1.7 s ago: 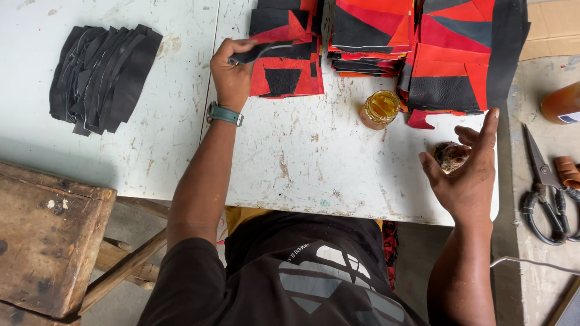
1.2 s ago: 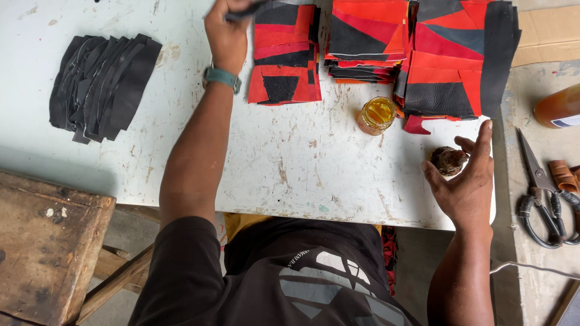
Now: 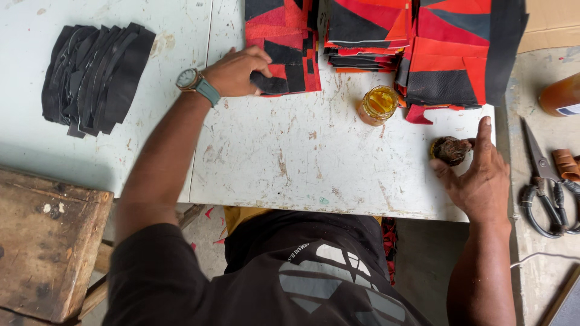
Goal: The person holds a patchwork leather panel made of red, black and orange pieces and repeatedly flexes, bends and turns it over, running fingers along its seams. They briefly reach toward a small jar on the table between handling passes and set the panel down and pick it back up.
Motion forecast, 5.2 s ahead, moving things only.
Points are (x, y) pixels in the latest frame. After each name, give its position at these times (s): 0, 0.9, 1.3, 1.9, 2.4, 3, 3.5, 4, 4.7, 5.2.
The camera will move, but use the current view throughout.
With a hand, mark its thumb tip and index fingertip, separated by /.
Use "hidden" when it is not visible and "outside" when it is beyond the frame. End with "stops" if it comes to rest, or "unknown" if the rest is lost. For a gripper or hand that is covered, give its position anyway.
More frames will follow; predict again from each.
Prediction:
red and black patchwork panel with crimson corner: (367, 20) (377, 10) (337, 133) (335, 146) (327, 147) (328, 174) (319, 169) (319, 177) (314, 161) (324, 143)
small glass jar of amber glue: (378, 105) (378, 105) (378, 105) (378, 105) (378, 105) (419, 132) (411, 114) (403, 119) stops
left hand: (257, 91)/(270, 75) (363, 10)/(363, 4) (312, 173)/(312, 164) (326, 134)/(311, 98) (311, 129)/(313, 116) (322, 155)/(325, 138) (313, 148)/(317, 132) (314, 156)/(315, 145) (301, 142)/(305, 127) (314, 127)/(317, 111)
right hand: (429, 165)/(494, 117) (364, 119)/(430, 61) (379, 131)/(435, 71) (381, 137)/(390, 101) (398, 136)/(402, 102) (412, 149)/(420, 130) (391, 131)/(414, 102) (447, 106)/(476, 56) (385, 151)/(397, 121) (412, 162)/(420, 126)

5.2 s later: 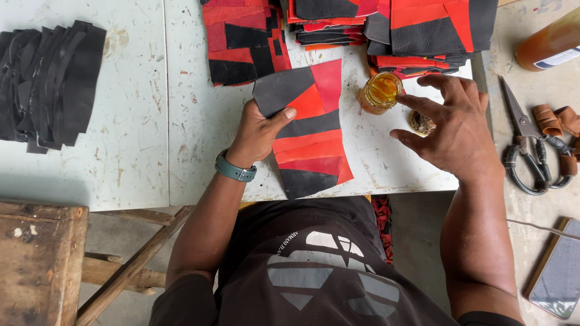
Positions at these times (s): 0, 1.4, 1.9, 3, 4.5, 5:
red and black patchwork panel with crimson corner: (304, 127) (306, 119) (305, 117) (308, 108) (290, 112) (303, 125)
left hand: (293, 112)/(294, 94) (299, 119)/(306, 96) (301, 118)/(306, 94) (303, 110)/(306, 85) (281, 114)/(279, 85) (295, 117)/(296, 90)
right hand: (396, 135)/(400, 98) (361, 154)/(357, 113) (355, 160)/(345, 116) (343, 174)/(338, 136) (382, 108)/(386, 89) (363, 157)/(349, 101)

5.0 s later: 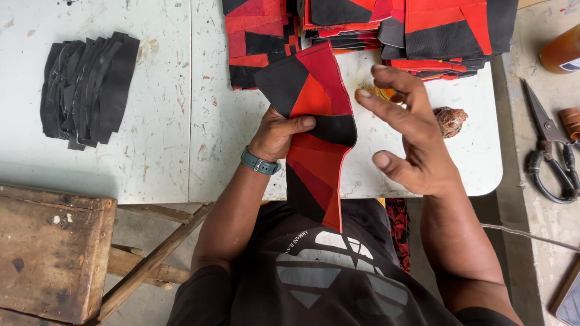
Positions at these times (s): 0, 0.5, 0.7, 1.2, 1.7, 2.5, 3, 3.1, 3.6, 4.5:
red and black patchwork panel with crimson corner: (317, 129) (317, 134) (316, 133) (313, 130) (308, 125) (307, 118) (298, 84) (294, 78) (302, 80) (329, 78)
left hand: (310, 121)/(312, 94) (310, 124)/(313, 99) (310, 125)/(312, 97) (306, 121)/(308, 97) (299, 116)/(296, 92) (292, 107)/(286, 83) (301, 135)/(300, 107) (299, 138)/(299, 108) (306, 127)/(304, 105) (319, 134)/(323, 107)
right hand: (374, 159)/(361, 104) (366, 150)/(358, 99) (364, 145)/(353, 94) (365, 168)/(357, 122) (382, 174)/(363, 123) (353, 162)/(379, 112) (396, 121)/(407, 78) (393, 122)/(400, 86) (397, 130)/(402, 94) (388, 157)/(378, 112)

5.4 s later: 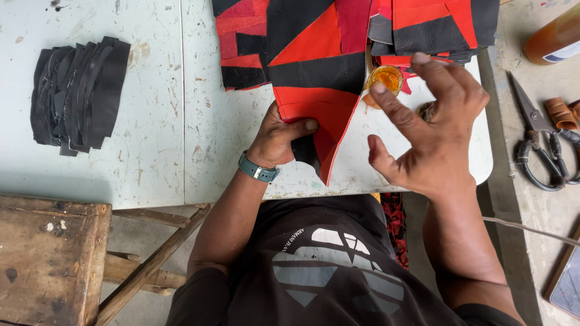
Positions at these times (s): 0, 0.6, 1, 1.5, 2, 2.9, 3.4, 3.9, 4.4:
red and black patchwork panel with crimson corner: (317, 72) (315, 71) (310, 68) (302, 65) (285, 63) (289, 88) (295, 87) (296, 88) (288, 79)
left hand: (314, 124)/(314, 100) (316, 119)/(314, 94) (312, 111)/(308, 88) (308, 106)/(302, 86) (296, 104)/(287, 84) (285, 108)/(275, 84) (295, 112)/(287, 86) (296, 111)/(288, 87) (287, 103)/(274, 80)
right hand: (368, 143)/(372, 99) (353, 181)/(346, 140) (354, 189)/(352, 162) (354, 157)/(363, 121) (387, 110)/(395, 87) (375, 113)/(385, 89) (387, 149)/(380, 108) (369, 159)/(356, 118) (363, 162)/(352, 120)

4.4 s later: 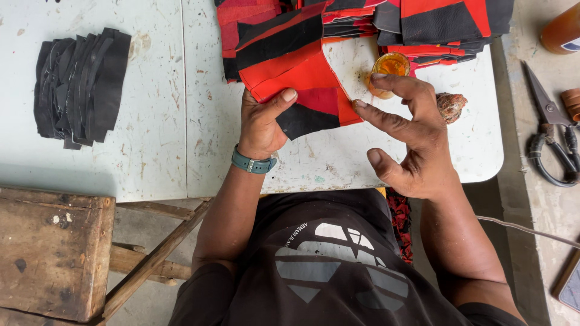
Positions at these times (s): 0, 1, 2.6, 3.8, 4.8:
red and black patchwork panel with crimson corner: (292, 71) (298, 61) hidden (245, 26) (245, 26)
patchwork panel with tan stripe: hidden outside outside outside (305, 120)
left hand: (290, 95)/(277, 71) (301, 116)/(298, 84) unknown
right hand: (368, 156)/(357, 113) (354, 162)/(351, 111) (420, 132)/(531, 70) outside (394, 113)/(399, 75)

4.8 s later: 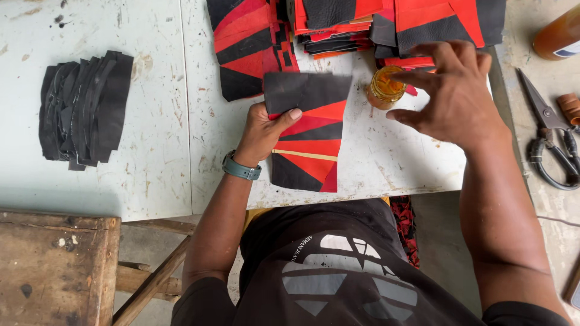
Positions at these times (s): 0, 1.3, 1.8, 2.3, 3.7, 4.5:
patchwork panel with tan stripe: (306, 131) (311, 128) (311, 124) (311, 122) (318, 124) (287, 95)
left hand: (298, 113)/(301, 105) (308, 123)/(312, 106) (310, 118)/(314, 102) (310, 114)/(314, 94) (311, 120)/(317, 98) (300, 129)/(300, 108)
right hand: (394, 121)/(397, 85) (371, 145)/(364, 99) (374, 168)/(354, 124) (351, 163)/(350, 122) (361, 143)/(367, 83) (400, 104)/(397, 80)

